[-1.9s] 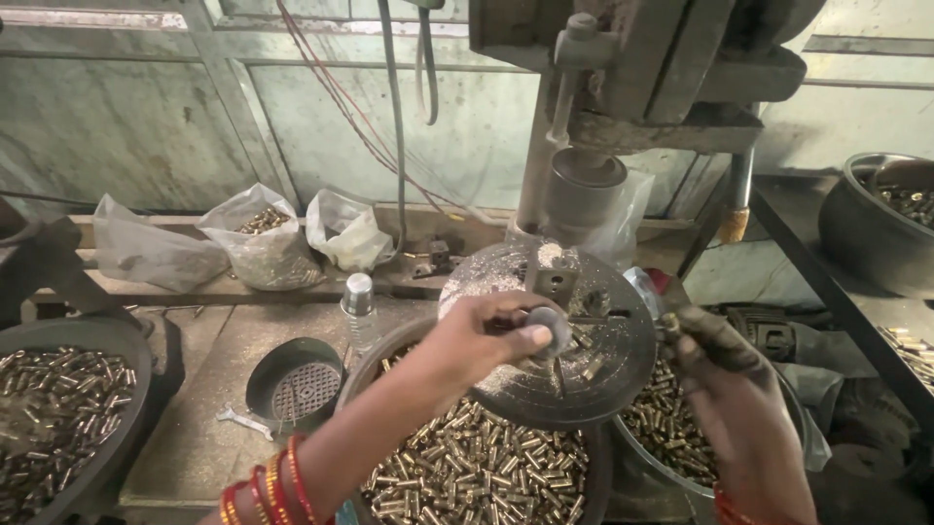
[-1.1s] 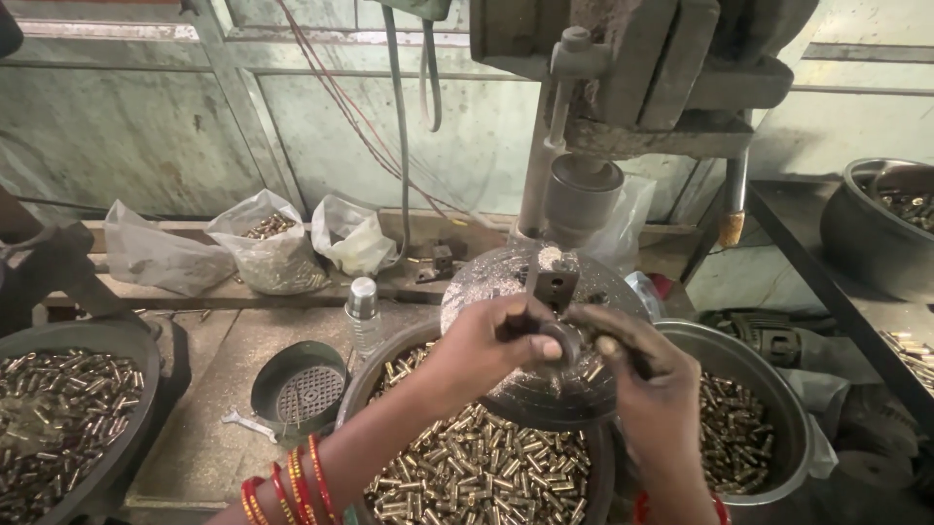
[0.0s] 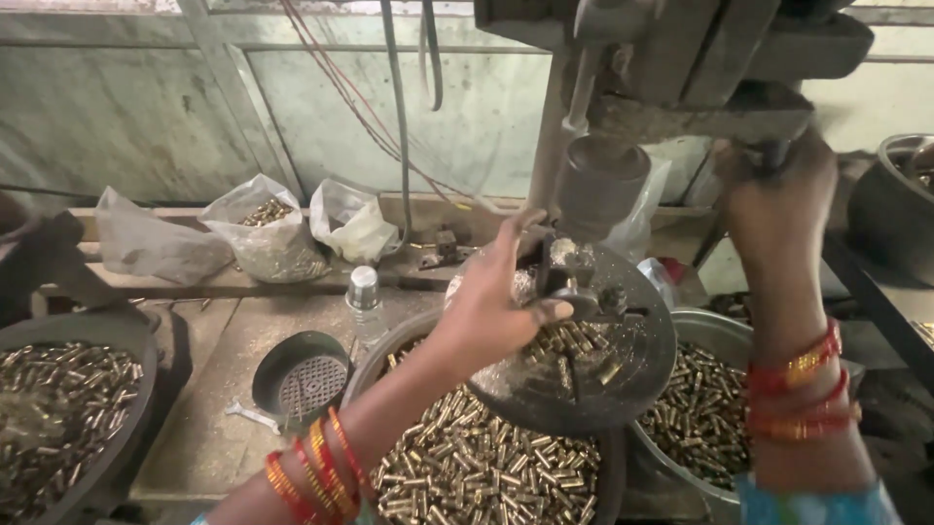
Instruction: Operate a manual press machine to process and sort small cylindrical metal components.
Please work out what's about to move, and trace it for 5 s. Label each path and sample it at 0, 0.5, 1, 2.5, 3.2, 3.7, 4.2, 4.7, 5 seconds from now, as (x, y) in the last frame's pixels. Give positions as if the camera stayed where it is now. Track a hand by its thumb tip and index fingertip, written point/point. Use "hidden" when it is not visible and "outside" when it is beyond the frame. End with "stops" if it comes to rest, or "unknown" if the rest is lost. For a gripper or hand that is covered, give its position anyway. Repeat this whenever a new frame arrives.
press lever with orange tip: (772, 155) (770, 169) (768, 185) (768, 185) (768, 185) (768, 185) (774, 183) (779, 182) (771, 183)
left hand: (572, 310)/(537, 209) (574, 320)/(550, 233) (570, 323)/(584, 293) (551, 331)/(563, 301) (565, 327)/(569, 299) (575, 319)/(545, 223) (583, 317)/(555, 232) (571, 313)/(528, 227) (572, 317)/(584, 285)
right hand: (712, 142)/(783, 93) (718, 137)/(721, 121) (638, 370)/(639, 363) (620, 328)/(611, 303) (631, 340)/(612, 311) (754, 270)/(797, 244) (701, 131)/(715, 101) (715, 216)/(707, 190) (632, 380)/(631, 371)

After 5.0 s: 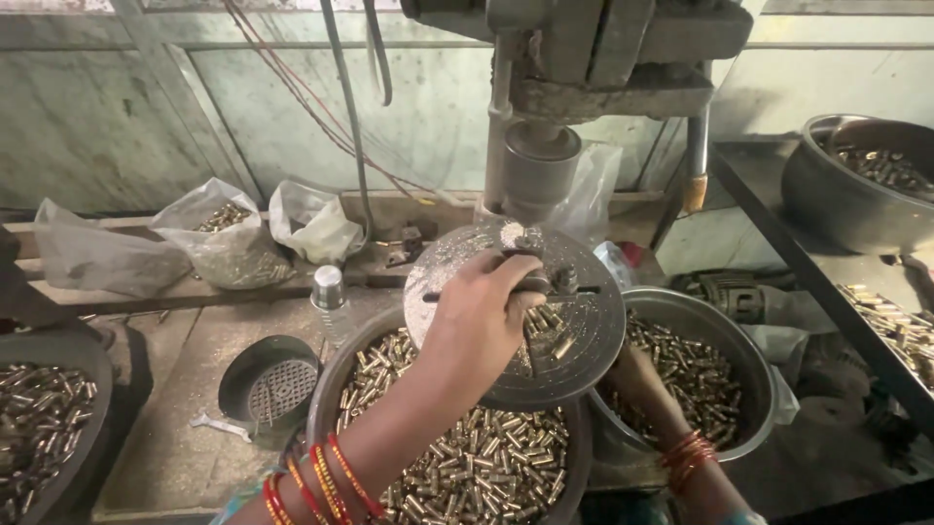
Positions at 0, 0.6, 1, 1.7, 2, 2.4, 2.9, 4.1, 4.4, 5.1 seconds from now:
round metal holder die: (530, 283) (494, 313) (517, 312) (512, 298) (526, 293) (529, 282) (529, 278) (526, 282) (519, 297) (510, 310)
press lever with orange tip: (696, 163) (696, 163) (696, 163) (696, 163) (696, 163) (696, 163) (700, 129) (698, 157) stops
small brass cylinder: hidden (650, 316) (563, 318) (529, 277) (525, 267) (524, 258) (526, 259) hidden hidden hidden
left hand: (530, 296)/(539, 265) (502, 332)/(510, 302) (520, 319)/(538, 296) (513, 307)/(521, 281) (523, 310)/(532, 282) (522, 298)/(527, 269) (524, 281)/(494, 200) (529, 298)/(537, 268) (539, 317)/(542, 298) (510, 313)/(531, 289)
right hand: (599, 359)/(597, 351) (648, 324)/(647, 307) (569, 333)/(567, 300) (574, 313)/(569, 285) (578, 320)/(563, 298) (578, 322)/(563, 300) (659, 126)/(682, 79) (601, 327)/(587, 330) (600, 334)/(595, 328) (558, 308)/(556, 289)

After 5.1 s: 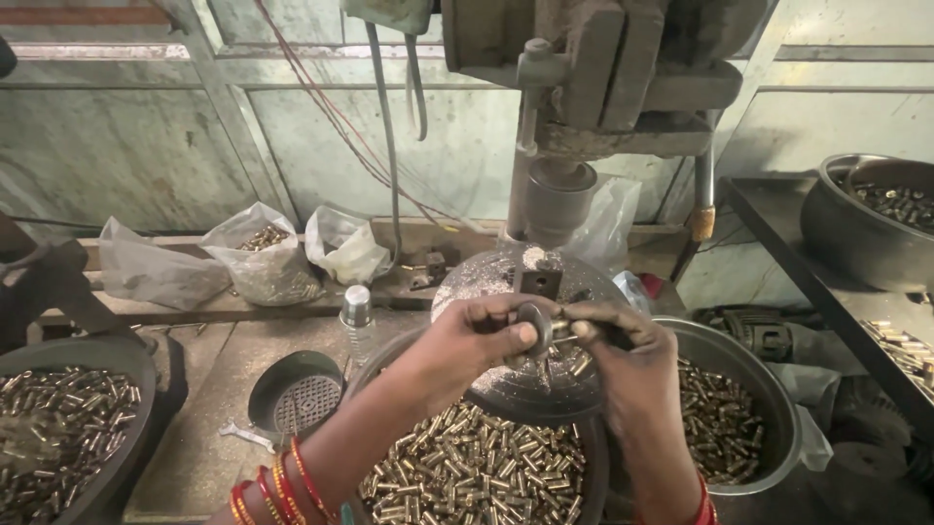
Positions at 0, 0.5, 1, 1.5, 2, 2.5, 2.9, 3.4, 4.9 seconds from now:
round metal holder die: (531, 330) (538, 310) (546, 301) (545, 304) (552, 300) (545, 302) (525, 328) (513, 317) (544, 298)
small brass cylinder: (563, 327) (543, 287) (545, 284) (542, 288) (549, 284) hidden hidden hidden hidden
small brass cylinder: hidden hidden hidden hidden hidden hidden hidden (632, 316) (543, 281)
left hand: (531, 332)/(551, 311) (527, 318)/(537, 287) (534, 308)/(509, 235) (530, 312)/(520, 249) (537, 299)/(515, 244) (552, 314)/(554, 285) (534, 341)/(541, 324) (514, 326)/(534, 307) (537, 301)/(511, 219)
right hand: (577, 330)/(575, 313) (589, 324)/(577, 305) (610, 303)/(626, 277) (683, 162)/(692, 139) (670, 208)/(662, 195) (617, 375)/(615, 369) (613, 380)/(616, 361) (653, 319)/(649, 306) (641, 187)/(716, 130)

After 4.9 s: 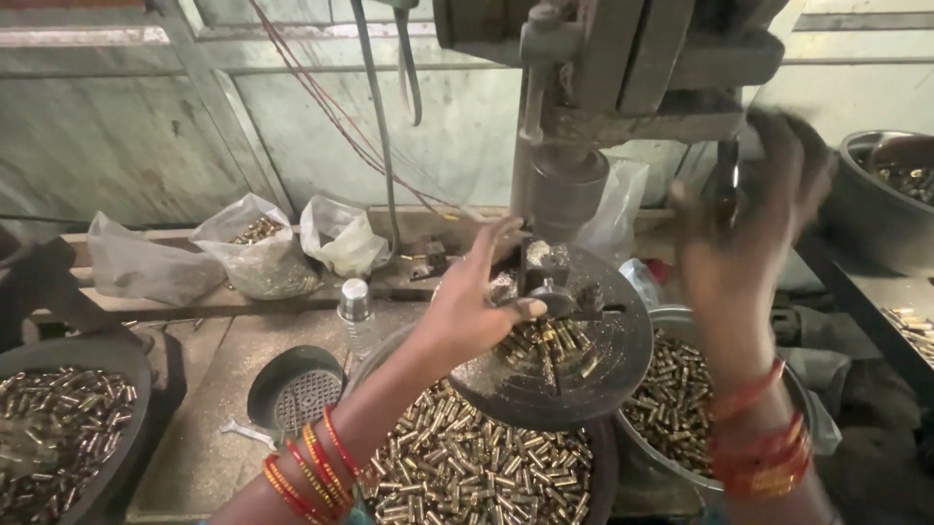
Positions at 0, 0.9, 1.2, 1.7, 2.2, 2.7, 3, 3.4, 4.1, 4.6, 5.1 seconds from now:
round metal holder die: (550, 303) (542, 302) (537, 306) (500, 335) (521, 338) (522, 321) (525, 312) (539, 305) (542, 298) (533, 304) (476, 349)
small brass cylinder: hidden hidden hidden hidden (599, 332) (533, 294) (531, 288) (536, 285) (541, 281) hidden hidden
left hand: (542, 307)/(513, 216) (522, 304)/(515, 242) (526, 311)/(540, 289) (510, 352)/(517, 325) (527, 350)/(547, 318) (518, 332)/(523, 305) (516, 326)/(529, 294) (516, 303)/(490, 222) (525, 309)/(508, 235) (531, 312)/(545, 290) (480, 360)/(489, 327)
right hand: (658, 181)/(745, 114) (665, 259)/(662, 254) (619, 411)/(612, 395) (647, 383)/(647, 365) (617, 334)/(620, 323) (572, 328)/(574, 297) (578, 331)/(571, 306) (582, 332)/(575, 307) (668, 141)/(671, 119) (668, 237)/(665, 204) (545, 306)/(557, 298)

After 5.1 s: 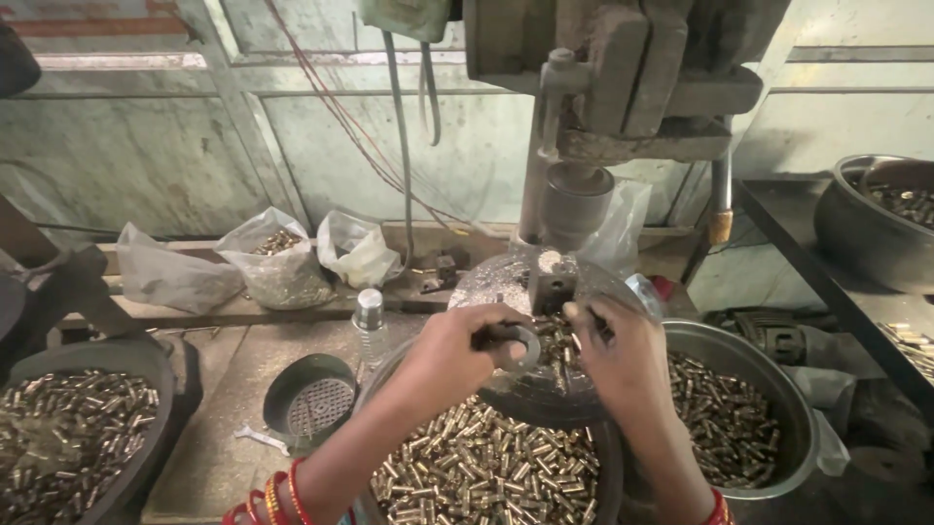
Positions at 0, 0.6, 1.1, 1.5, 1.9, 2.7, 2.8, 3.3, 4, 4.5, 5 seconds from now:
round metal holder die: (512, 346) (480, 306) (452, 340) (442, 345) (422, 387) (498, 461) (501, 463) (489, 486) (571, 355) (545, 322) (570, 314)
handful of brass cylinders: (556, 347) (525, 350) (503, 373) (473, 361) (432, 373) hidden hidden hidden hidden hidden hidden
small brass cylinder: hidden hidden hidden hidden hidden hidden hidden (690, 376) (603, 353) (557, 298) (562, 289)
left hand: (517, 355)/(523, 326) (482, 305)/(484, 283) (452, 339)/(455, 328) (440, 340)/(443, 334) (444, 380)/(427, 364) (499, 476)/(506, 451) (504, 472)/(512, 453) (492, 490)/(502, 463) (575, 360)/(584, 347) (543, 327)/(549, 307) (550, 319)/(566, 296)
right hand: (572, 309)/(581, 303) (555, 348)/(537, 320) (539, 357)/(515, 314) (495, 364)/(475, 319) (462, 419)/(427, 373) (630, 403)/(622, 400) (630, 402)/(625, 398) (687, 372)/(697, 360) (621, 349)/(613, 338) (597, 334)/(598, 299) (602, 335)/(594, 314)

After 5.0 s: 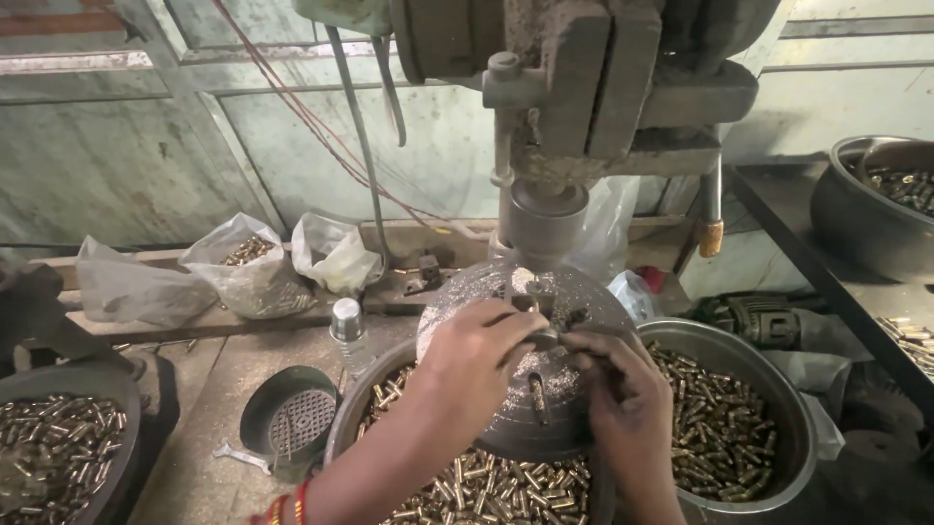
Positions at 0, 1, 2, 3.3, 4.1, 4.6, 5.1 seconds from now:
round metal holder die: (544, 337) (543, 333) (538, 358) (528, 333) (536, 326) stops
left hand: (522, 344)/(539, 319) (543, 346)/(517, 251) (558, 375)/(561, 360) (517, 347)/(526, 310) (534, 335)/(508, 247) (539, 339)/(508, 252) (542, 338)/(548, 307)
right hand: (581, 357)/(572, 335) (660, 156)/(668, 141) (634, 393)/(631, 382) (596, 351)/(578, 324) (674, 161)/(682, 146) (661, 141)/(659, 126) (638, 419)/(629, 404)

